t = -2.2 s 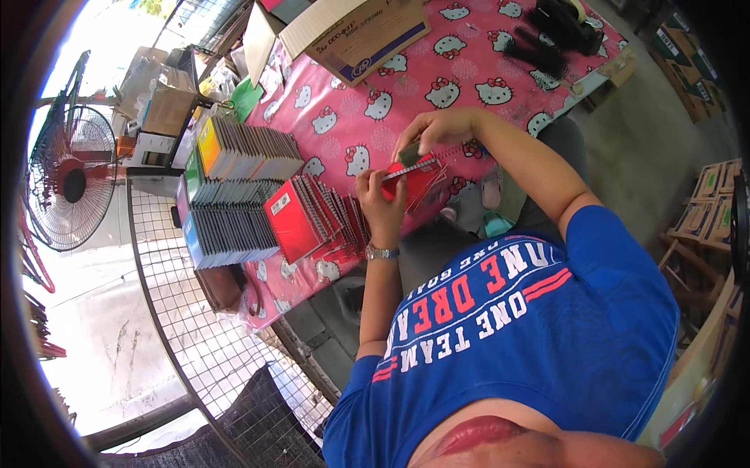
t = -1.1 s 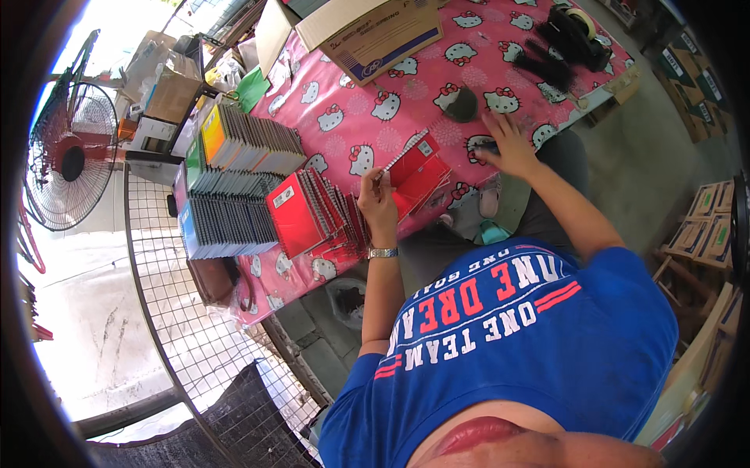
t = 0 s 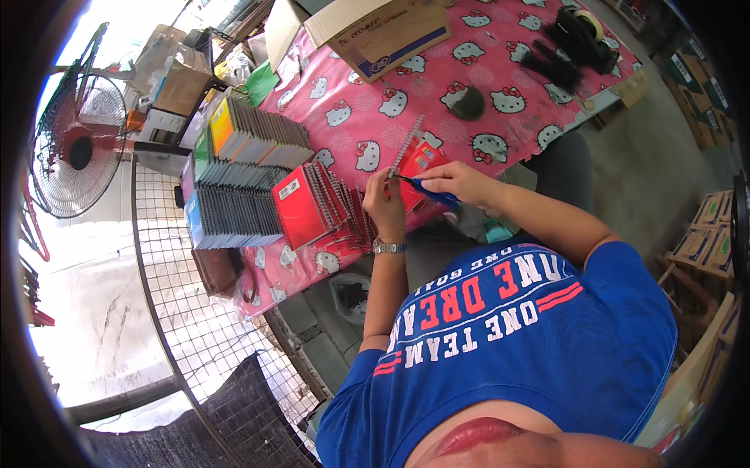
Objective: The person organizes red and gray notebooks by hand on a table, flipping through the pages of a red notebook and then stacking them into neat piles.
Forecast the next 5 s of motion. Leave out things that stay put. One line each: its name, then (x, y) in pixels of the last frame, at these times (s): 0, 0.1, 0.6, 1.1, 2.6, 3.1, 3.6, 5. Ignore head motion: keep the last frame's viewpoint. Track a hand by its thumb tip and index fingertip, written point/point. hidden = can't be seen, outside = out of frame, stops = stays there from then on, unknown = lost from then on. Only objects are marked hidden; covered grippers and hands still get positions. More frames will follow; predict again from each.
dark green stone: (468, 104) (468, 104) (468, 104) (468, 104) (468, 104) (468, 104) (446, 157) (415, 144)
blue-handled pliers: (427, 190) (435, 179) (525, 139) stops
red spiral notebook: (407, 152) (410, 153) (308, 205) (298, 207) stops
left hand: (387, 177)/(385, 171) (384, 173)/(381, 168) (306, 174)/(298, 159) (424, 200)/(426, 180) (427, 169)/(423, 159) (434, 173)/(427, 162) (431, 180)/(420, 168) (412, 172)/(398, 164)
right hand: (426, 188)/(417, 184) (442, 190)/(425, 171) (518, 92)/(520, 77) (520, 69)/(522, 64) (452, 166)/(434, 161) (440, 166)/(429, 146) (450, 156)/(435, 156) (423, 137)/(405, 145)

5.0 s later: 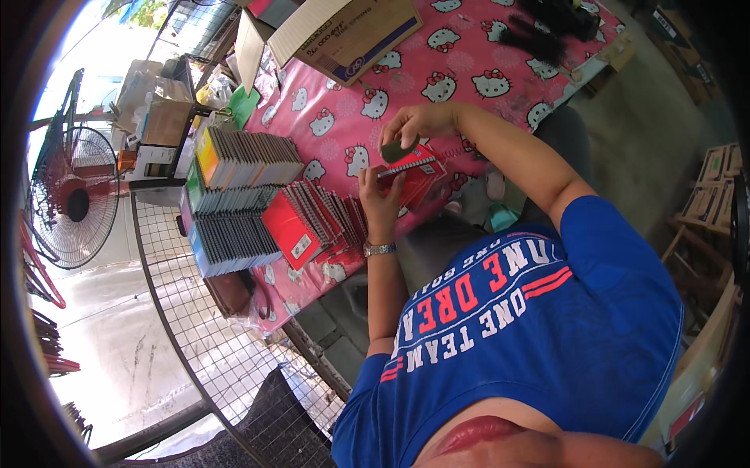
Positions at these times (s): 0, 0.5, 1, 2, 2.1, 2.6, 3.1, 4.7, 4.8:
dark green stone: (396, 149) (429, 109) (429, 109) (402, 150) (403, 159) (451, 95) stops
blue-handled pliers: (495, 143) (495, 143) (495, 143) hidden hidden (490, 154) (404, 188) (488, 140) (488, 140)
red spiral notebook: (407, 172) (399, 172) (400, 181) (416, 172) (418, 170) (408, 153) (406, 147) (289, 229) (289, 229)
left hand: (401, 175)/(385, 169) (398, 171)/(385, 167) (394, 179)/(385, 174) (411, 174)/(395, 166) (409, 171)/(392, 164) (384, 170)/(381, 166) (384, 176)/(381, 167) (404, 179)/(402, 167) (402, 177)/(399, 165)
right hand: (403, 139)/(387, 150) (403, 165)/(400, 150) (403, 179)/(404, 169) (414, 154)/(400, 159) (413, 152)/(398, 154) (498, 171)/(486, 142) (413, 196)/(401, 167) (505, 49)/(492, 33) (495, 59)/(480, 43)

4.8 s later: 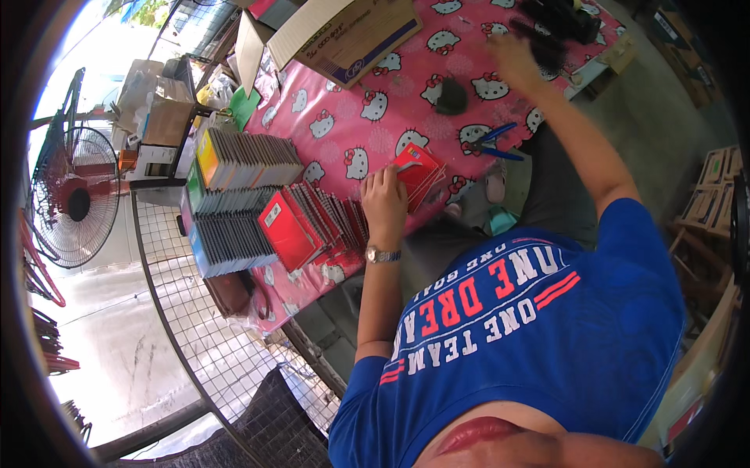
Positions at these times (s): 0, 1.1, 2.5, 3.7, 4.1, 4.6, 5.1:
dark green stone: (451, 97) (451, 97) (423, 141) (476, 87) stops
blue-handled pliers: (489, 143) (489, 143) (489, 143) (486, 152) (411, 187) (451, 150) (496, 132)
red spiral notebook: (411, 171) (413, 163) (414, 171) (409, 149) (407, 143) (393, 150) (290, 232)
left hand: (402, 179)/(399, 167) (418, 165)/(409, 154) (424, 172)/(405, 160) (389, 168)/(385, 162) (389, 171)/(385, 162) (358, 182)/(354, 169) (263, 204)/(256, 186)
right hand: (497, 61)/(482, 44) (427, 154)/(413, 141) (431, 151)/(411, 149) (490, 169)/(487, 137) (419, 189)/(411, 162) (458, 158)/(454, 141) (507, 57)/(510, 47)

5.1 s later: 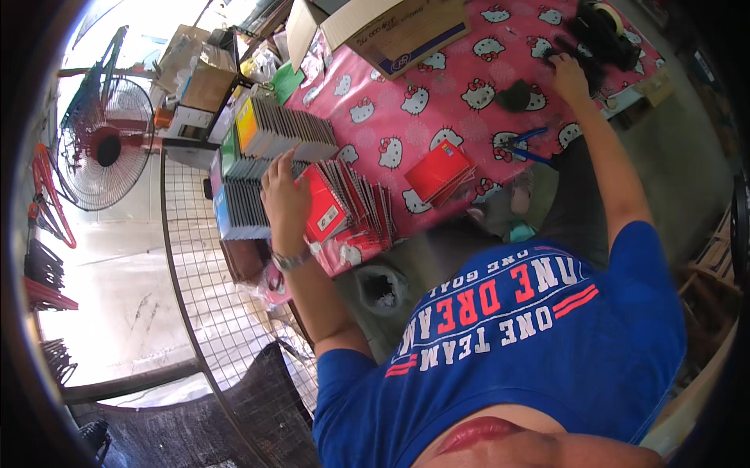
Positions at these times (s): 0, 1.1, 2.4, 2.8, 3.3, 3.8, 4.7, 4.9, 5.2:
dark green stone: (513, 96) (513, 96) (513, 96) (513, 96) (509, 97) (454, 144) (433, 120) (459, 114) (492, 108)
red spiral notebook: (438, 171) (444, 151) (447, 155) (447, 154) (450, 154) (449, 165) (442, 160) (445, 157) (437, 154)
left hand: (300, 172)/(296, 154) (440, 159)/(436, 151) (450, 156)/(444, 148) (454, 159)/(448, 149) (454, 163)/(447, 151) (454, 171)/(438, 159) (439, 167)/(425, 157) (438, 165)/(428, 157) (433, 162)/(423, 156)
right hand: (548, 74)/(552, 65) (459, 148)/(449, 141) (464, 153)/(448, 137) (459, 154)/(448, 137) (501, 107)/(502, 84) (463, 160)/(449, 154) (445, 141)/(430, 132) (466, 119)/(465, 103) (448, 155)/(446, 142)

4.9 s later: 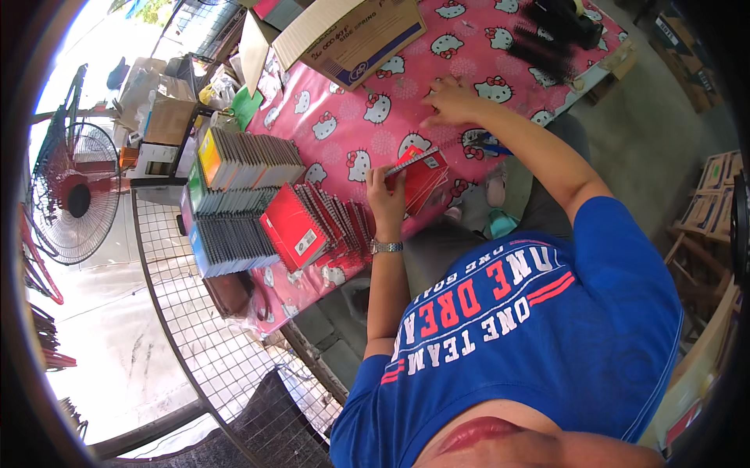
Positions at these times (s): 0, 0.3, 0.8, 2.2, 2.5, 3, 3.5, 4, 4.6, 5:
dark green stone: (422, 118) (455, 106) stops
blue-handled pliers: (486, 145) (486, 145) (486, 145) (486, 145) (486, 145) (493, 149) (439, 171) (408, 186) (435, 177) (503, 131)
red spiral notebook: (412, 166) (404, 165) (401, 172) (404, 171) (414, 173) (416, 152) (409, 151) (409, 149) (410, 149) (423, 162)
left hand: (406, 173)/(395, 167) (401, 171)/(390, 166) (399, 172)/(389, 167) (401, 174)/(391, 173) (404, 168)/(396, 168) (398, 169)/(389, 168) (390, 166)/(385, 166) (394, 173)/(387, 165) (396, 172)/(391, 168) (420, 183)/(419, 191)
right hand: (429, 121)/(426, 104) (415, 162)/(412, 149) (411, 163)/(407, 154) (417, 163)/(409, 147) (420, 165)/(409, 154) (477, 134)/(473, 108) (442, 180)/(435, 154) (421, 191)/(412, 164) (438, 174)/(435, 168) (461, 144)/(459, 123)

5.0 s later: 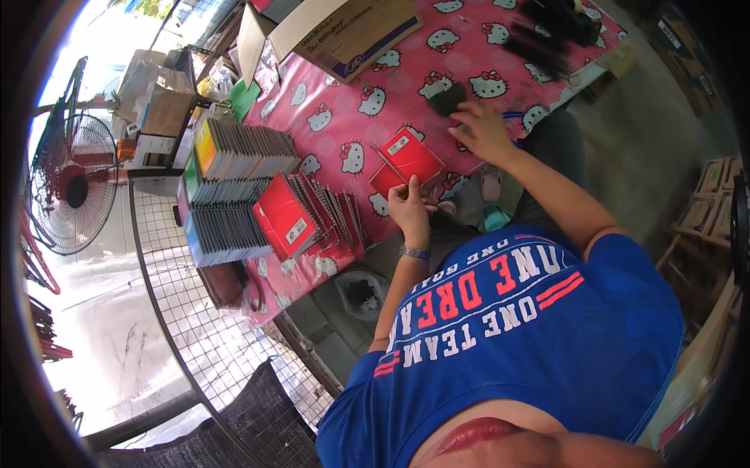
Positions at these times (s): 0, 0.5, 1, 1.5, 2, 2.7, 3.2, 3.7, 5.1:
stack of red spiral notebooks: (294, 215) (294, 215) (293, 209) (268, 202) (382, 135) (401, 156) (336, 120) (332, 141) (320, 136)
left hand: (409, 177)/(409, 185) (234, 256)/(246, 245) (259, 201)/(277, 197) (250, 193)/(258, 189) (390, 150)/(361, 129) (426, 173)/(373, 152) (321, 106)/(329, 109) (316, 127)/(325, 137) (281, 225)/(310, 216)
right hand: (451, 139)/(449, 118) (297, 182)/(304, 180) (278, 200)/(299, 197) (259, 198)/(289, 172) (405, 165)/(376, 84) (429, 184)/(404, 112) (340, 133)/(341, 109) (315, 145)/(346, 112) (323, 213)/(347, 203)

